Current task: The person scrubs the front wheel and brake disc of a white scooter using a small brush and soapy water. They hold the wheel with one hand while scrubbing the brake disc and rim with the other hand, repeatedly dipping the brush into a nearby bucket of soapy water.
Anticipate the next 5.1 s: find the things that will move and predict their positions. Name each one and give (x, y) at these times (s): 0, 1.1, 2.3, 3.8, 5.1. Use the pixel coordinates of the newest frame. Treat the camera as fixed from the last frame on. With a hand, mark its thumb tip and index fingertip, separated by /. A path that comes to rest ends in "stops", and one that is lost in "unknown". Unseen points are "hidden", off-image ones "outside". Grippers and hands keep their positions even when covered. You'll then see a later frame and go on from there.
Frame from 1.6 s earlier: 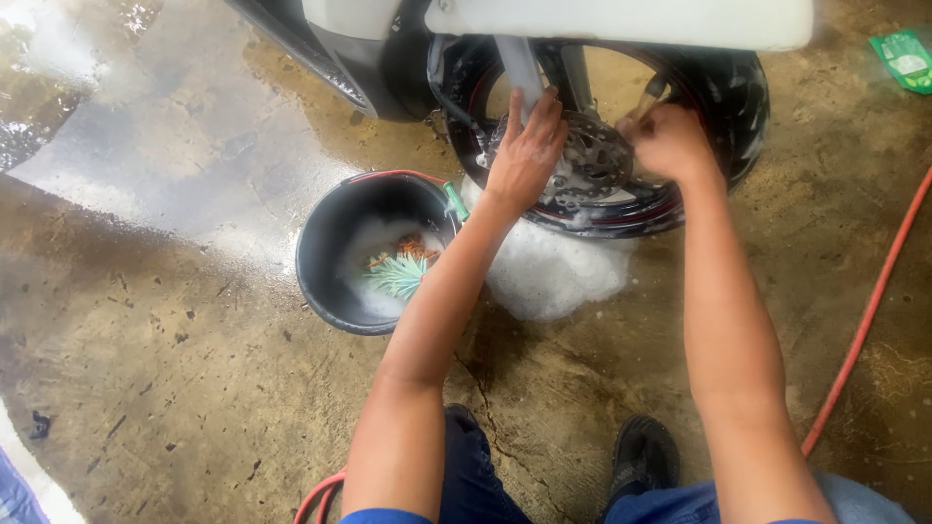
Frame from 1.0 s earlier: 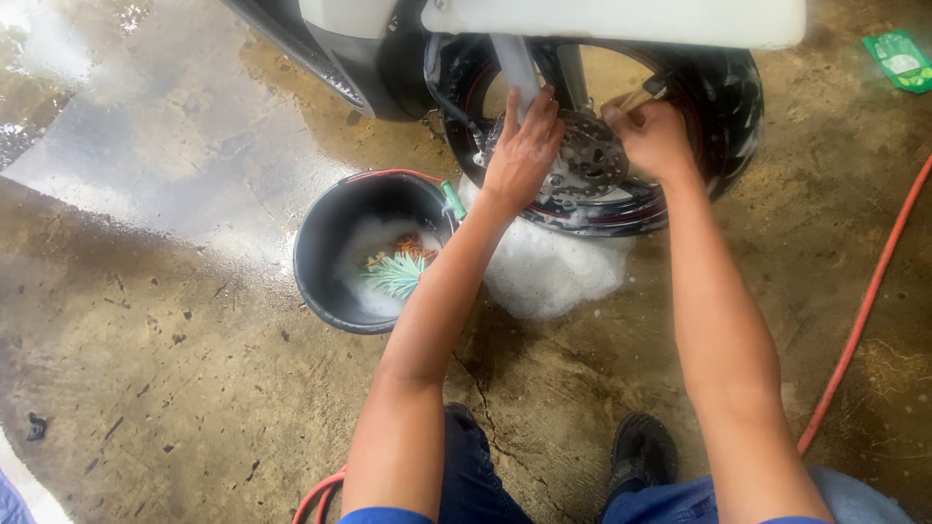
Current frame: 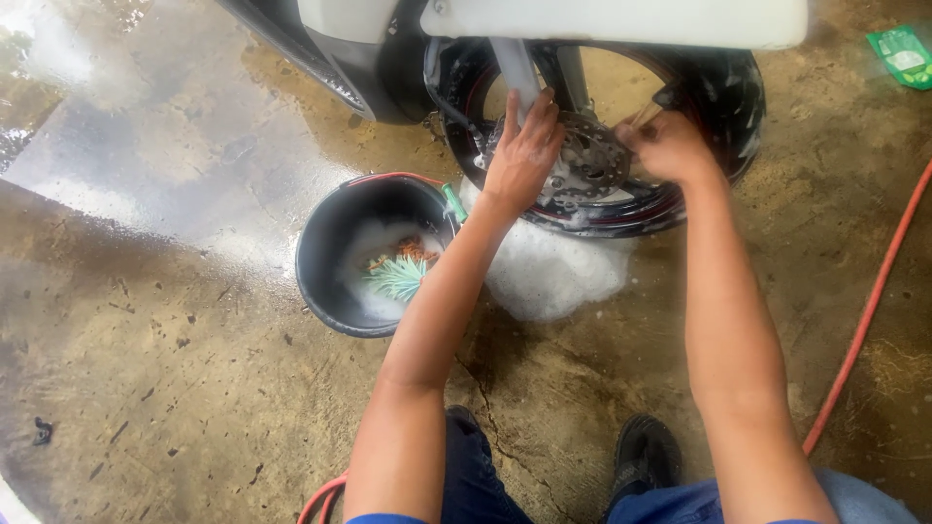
small wooden-handled brush: (647, 115) (604, 104) (595, 109) (609, 120) (595, 89)
left hand: (550, 143)/(552, 127) (580, 150)/(578, 112) (572, 138)/(565, 119) (561, 133)/(574, 105) (546, 131)/(559, 91)
right hand: (617, 130)/(625, 136) (576, 123)/(578, 116) (729, 177)/(730, 166) (683, 111)/(723, 93) (583, 117)/(592, 114)

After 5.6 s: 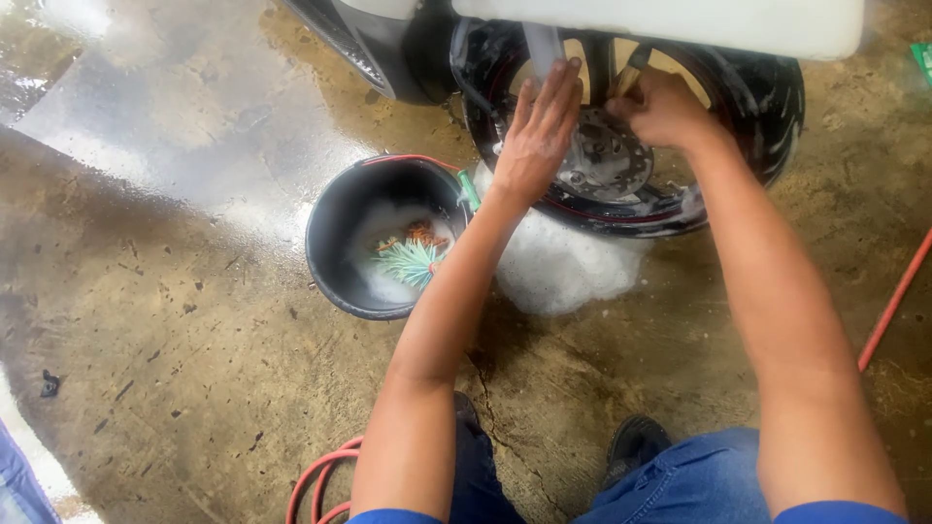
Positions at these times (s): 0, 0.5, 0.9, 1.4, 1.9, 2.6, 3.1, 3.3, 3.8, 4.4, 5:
small wooden-handled brush: (626, 79) (641, 86) (650, 89) (662, 95) (646, 90) (646, 94) (633, 89) (643, 87) (628, 94) (600, 83) (616, 81)
left hand: (565, 123)/(576, 77) (556, 128)/(569, 75) (557, 118)/(564, 79) (558, 122)/(568, 84) (560, 127)/(571, 91) (557, 126)/(567, 90) (556, 126)/(566, 91) (555, 128)/(566, 92) (556, 129)/(565, 96) (551, 131)/(562, 86) (546, 133)/(562, 86)
right hand: (618, 110)/(620, 104) (615, 108)/(617, 100) (624, 109)/(631, 104) (630, 104)/(634, 99) (630, 115)/(634, 115) (620, 114)/(623, 106) (621, 112)/(624, 110) (621, 112)/(622, 106) (614, 116)/(613, 116) (586, 108)/(595, 106) (601, 107)/(605, 102)

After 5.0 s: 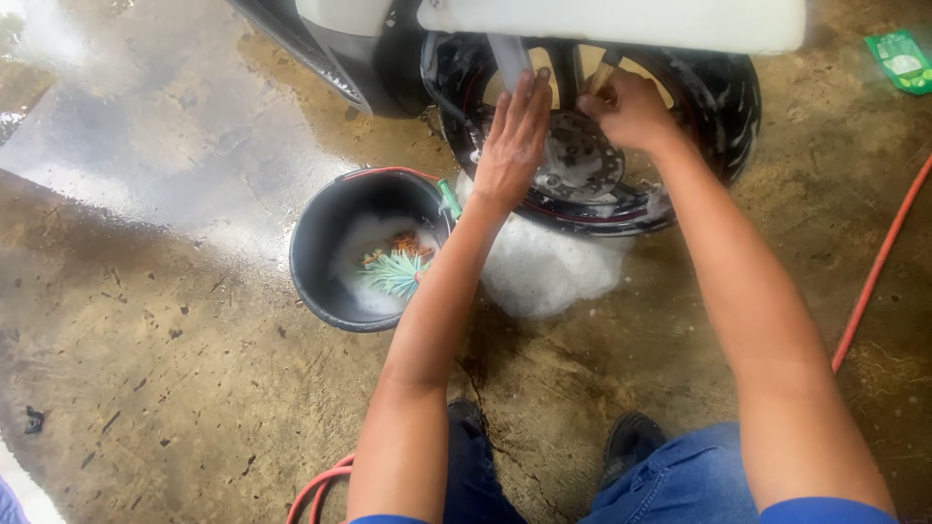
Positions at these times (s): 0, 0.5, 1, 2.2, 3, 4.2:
small wooden-handled brush: (599, 79) (600, 90) (602, 78) (611, 85) (635, 101) (643, 125)
right hand: (586, 105)/(589, 100) (585, 115)/(585, 114) (597, 103)/(597, 102) (596, 105)/(591, 104) (614, 121)/(613, 117) (613, 138)/(616, 128)

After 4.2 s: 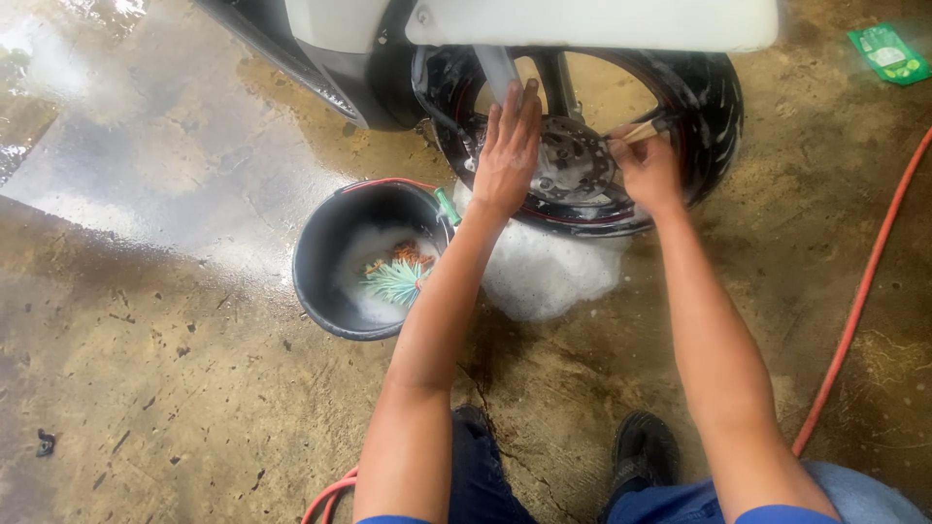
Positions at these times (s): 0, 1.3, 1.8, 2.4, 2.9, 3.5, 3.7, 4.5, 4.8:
small wooden-handled brush: (638, 132) (646, 120) (641, 123) (635, 131) (632, 135) (668, 141) (640, 152) (648, 154) (665, 153)
right hand: (609, 145)/(612, 136) (613, 128)/(612, 119) (607, 130)/(608, 121) (606, 143)/(605, 134) (607, 146)/(610, 136) (645, 133)/(646, 128) (627, 144)/(633, 135) (639, 140)/(647, 122) (650, 138)/(663, 126)

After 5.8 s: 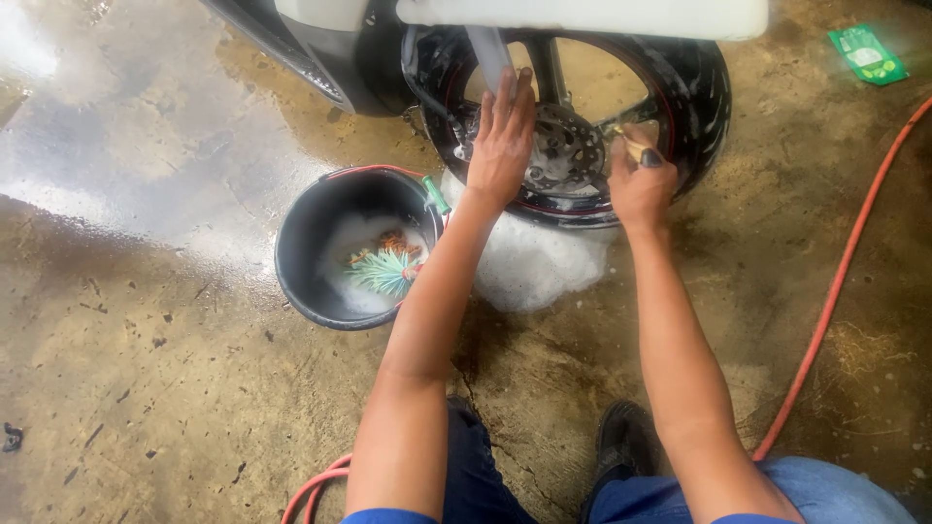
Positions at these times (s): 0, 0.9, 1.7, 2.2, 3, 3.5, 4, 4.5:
small wooden-handled brush: (633, 147) (649, 122) (620, 100) (610, 102) (585, 122) (581, 115) (575, 102) (614, 108)
left hand: (526, 128)/(527, 86) (530, 129)/(532, 89) (530, 133)/(536, 92) (538, 135)/(557, 96) (559, 128)/(552, 110) (554, 126)/(547, 104) (568, 120)/(553, 89) (545, 137)/(524, 80)
right hand: (617, 145)/(622, 125) (621, 130)/(619, 123) (602, 114)/(600, 119) (594, 109)/(592, 96) (682, 167)/(698, 148) (663, 97)/(694, 96) (571, 123)/(590, 84) (604, 96)/(611, 103)

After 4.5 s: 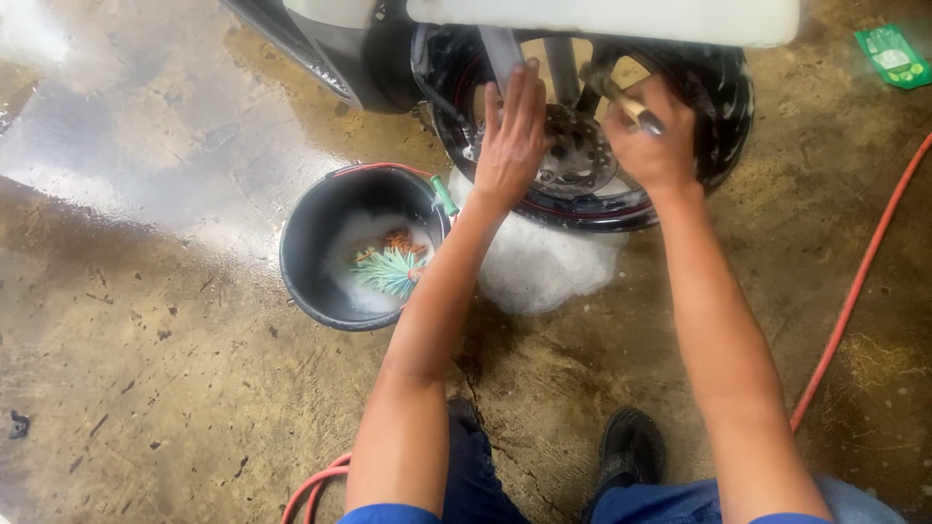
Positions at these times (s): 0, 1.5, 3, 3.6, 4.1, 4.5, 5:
small wooden-handled brush: (629, 106) (625, 88) (628, 96) (640, 88) (622, 91) (629, 91) (624, 100)
left hand: (556, 135)/(537, 76) (542, 137)/(549, 97) (539, 140)/(553, 106) (541, 140)/(558, 95) stops
right hand: (618, 94)/(626, 101) (610, 81)/(609, 58) (610, 121)/(609, 117) (611, 102)/(602, 99) (602, 103)/(599, 106) (605, 108)/(602, 109) (602, 111)/(605, 120)

